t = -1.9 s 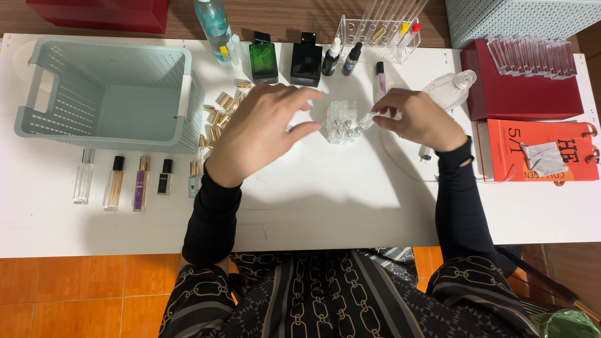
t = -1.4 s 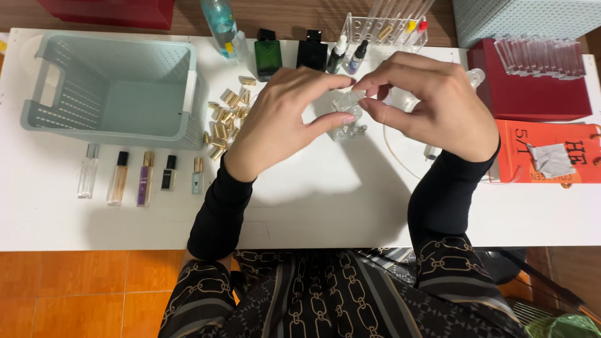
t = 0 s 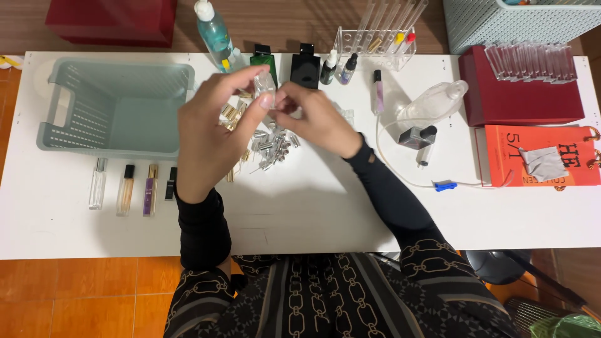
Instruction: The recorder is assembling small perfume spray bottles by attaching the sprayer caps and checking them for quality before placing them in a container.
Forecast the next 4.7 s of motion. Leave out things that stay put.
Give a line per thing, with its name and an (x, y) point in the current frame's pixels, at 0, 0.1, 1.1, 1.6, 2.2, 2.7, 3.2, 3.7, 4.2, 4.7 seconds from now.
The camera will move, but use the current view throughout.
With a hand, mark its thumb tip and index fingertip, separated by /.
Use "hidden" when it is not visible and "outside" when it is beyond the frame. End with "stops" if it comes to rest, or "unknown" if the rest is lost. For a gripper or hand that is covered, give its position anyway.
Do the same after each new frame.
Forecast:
small clear glass bottle: (265, 87) (284, 97) (327, 131) (327, 134) (328, 137) (332, 138) (330, 141) (359, 118) (351, 133) (344, 139)
silver sprayer cap: hidden (306, 99) (338, 126) (337, 128) (336, 134) (341, 131) (341, 134) (373, 111) (359, 128) (346, 133)
left hand: (270, 98)/(262, 69) (287, 112)/(281, 81) (330, 145)/(324, 115) (331, 149)/(313, 110) (333, 151)/(315, 110) (332, 152)/(313, 112) (330, 156)/(305, 125) (329, 135)/(308, 98) (336, 161)/(323, 129) (335, 158)/(318, 128)
right hand: (275, 115)/(274, 100) (305, 109)/(297, 92) (345, 134)/(342, 116) (341, 138)/(337, 115) (341, 139)/(332, 123) (335, 145)/(341, 114) (341, 144)/(334, 131) (365, 120)/(366, 102) (357, 132)/(355, 124) (346, 137)/(344, 129)

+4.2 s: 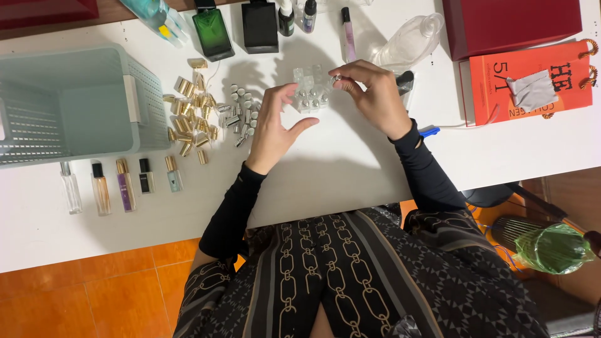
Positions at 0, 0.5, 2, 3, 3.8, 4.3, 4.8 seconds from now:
silver sprayer cap: (336, 78) (324, 86) (320, 86) (320, 86) hidden hidden hidden
small clear glass bottle: hidden hidden hidden hidden (286, 86) (193, 65) (185, 62)
left hand: (316, 121)/(294, 86) (317, 116)/(291, 84) (307, 110)/(285, 84) (286, 90)/(283, 83) (293, 113)/(279, 68) (208, 78)/(182, 57) (200, 77)/(170, 48)
right hand: (334, 84)/(332, 73) (324, 91)/(321, 80) (331, 106)/(328, 83) (349, 93)/(345, 78) (291, 110)/(295, 91) (251, 109)/(246, 101) (237, 115)/(232, 106)

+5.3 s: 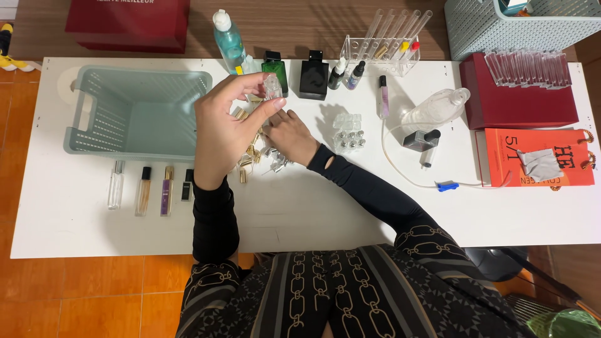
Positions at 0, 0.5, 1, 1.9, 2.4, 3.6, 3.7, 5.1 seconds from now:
small clear glass bottle: (272, 87) (278, 94) (331, 122) (329, 126) (331, 127) (335, 124) (334, 119) (321, 130)
silver sprayer cap: hidden (334, 104) (389, 102) (343, 120) (342, 119) (343, 117) (336, 113) (321, 125)
left hand: (280, 102)/(265, 77) (287, 110)/(275, 83) (335, 138)/(331, 110) (340, 139)/(331, 115) (335, 142)/(326, 119) (339, 135)/(331, 112) (336, 130)/(330, 107) (315, 133)/(318, 118)
right hand: (268, 140)/(268, 134) (325, 115)/(327, 99) (383, 112)/(388, 86) (341, 127)/(339, 106) (345, 129)/(346, 95) (338, 131)/(341, 106) (354, 130)/(359, 92) (346, 114)/(349, 112)

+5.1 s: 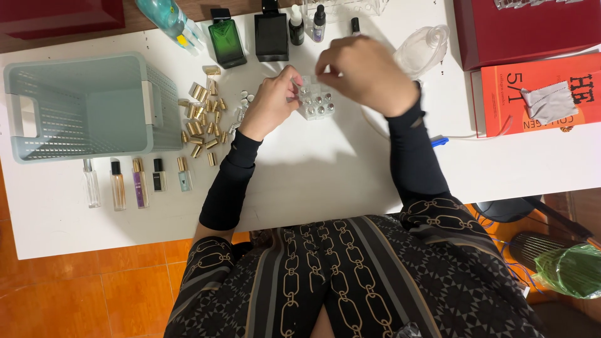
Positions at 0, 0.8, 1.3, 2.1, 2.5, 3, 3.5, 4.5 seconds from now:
small clear glass bottle: hidden (323, 88) (311, 99) (192, 87) (199, 85) (208, 81) (241, 90) (288, 112)
silver sprayer cap: hidden hidden hidden hidden hidden hidden (316, 72) (296, 105)
left hand: (297, 101)/(297, 83) (296, 106)/(293, 85) (318, 114)/(311, 87) (199, 97)/(174, 93) (209, 99)/(185, 94) (218, 93)/(194, 79) (250, 103)/(230, 86) (296, 124)/(282, 102)
right hand: (322, 77)/(324, 74) (328, 94)/(331, 89) (324, 106)/(333, 89) (246, 126)/(242, 120) (245, 146)/(235, 127) (242, 142)/(233, 128) (300, 91)/(303, 72) (298, 111)/(292, 92)

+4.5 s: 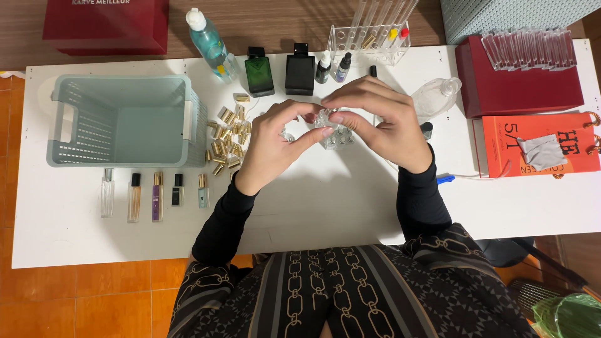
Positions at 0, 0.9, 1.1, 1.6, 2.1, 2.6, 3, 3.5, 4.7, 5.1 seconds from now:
small clear glass bottle: (322, 120) (324, 122) (322, 124) (322, 123) (321, 126) (346, 112) (339, 113) (333, 123) hidden hidden
silver sprayer cap: (333, 113) (332, 114) (331, 114) (329, 116) (331, 116) (359, 101) (347, 107) (336, 118) hidden hidden
left hand: (328, 131)/(318, 111) (326, 137)/(319, 114) (328, 136)/(319, 113) (322, 136)/(313, 118) (327, 136)/(314, 119) (320, 123)/(313, 92) (324, 124)/(326, 112) (330, 122)/(329, 114) (317, 109)/(318, 99) (351, 145)/(349, 110)
right hand: (334, 118)/(331, 102) (319, 135)/(326, 89) (330, 127)/(327, 98) (323, 123)/(330, 110) (329, 126)/(325, 111) (355, 114)/(356, 99) (346, 113)/(347, 102) (342, 121)/(341, 115) (361, 122)/(362, 117) (371, 117)/(371, 103)

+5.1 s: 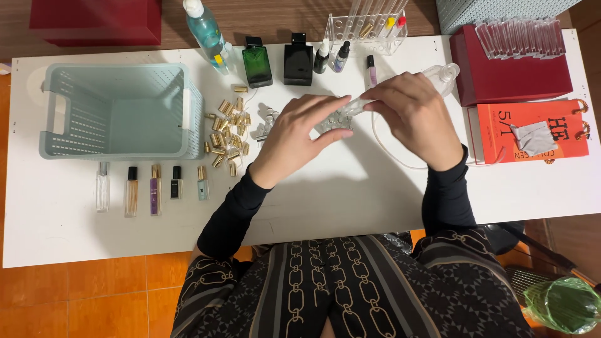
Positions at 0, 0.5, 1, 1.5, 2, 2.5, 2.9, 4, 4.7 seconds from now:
small clear glass bottle: (352, 108) (329, 111) (290, 92) (259, 81) (251, 82) (252, 72) (255, 73) (254, 74) (261, 81)
left hand: (349, 135)/(348, 100) (335, 121)/(327, 99) (296, 106)/(284, 83) (266, 96)/(248, 76) (259, 86)/(237, 84) (260, 85)/(241, 64) (262, 85)/(243, 62) (263, 86)/(246, 65) (269, 94)/(251, 71)
right hand: (368, 108)/(369, 93) (345, 113)/(340, 99) (351, 101)/(350, 85) (318, 112)/(315, 100) (277, 126)/(276, 121) (276, 133)/(259, 126) (276, 140)/(270, 132) (258, 163)/(250, 154) (293, 124)/(291, 109)

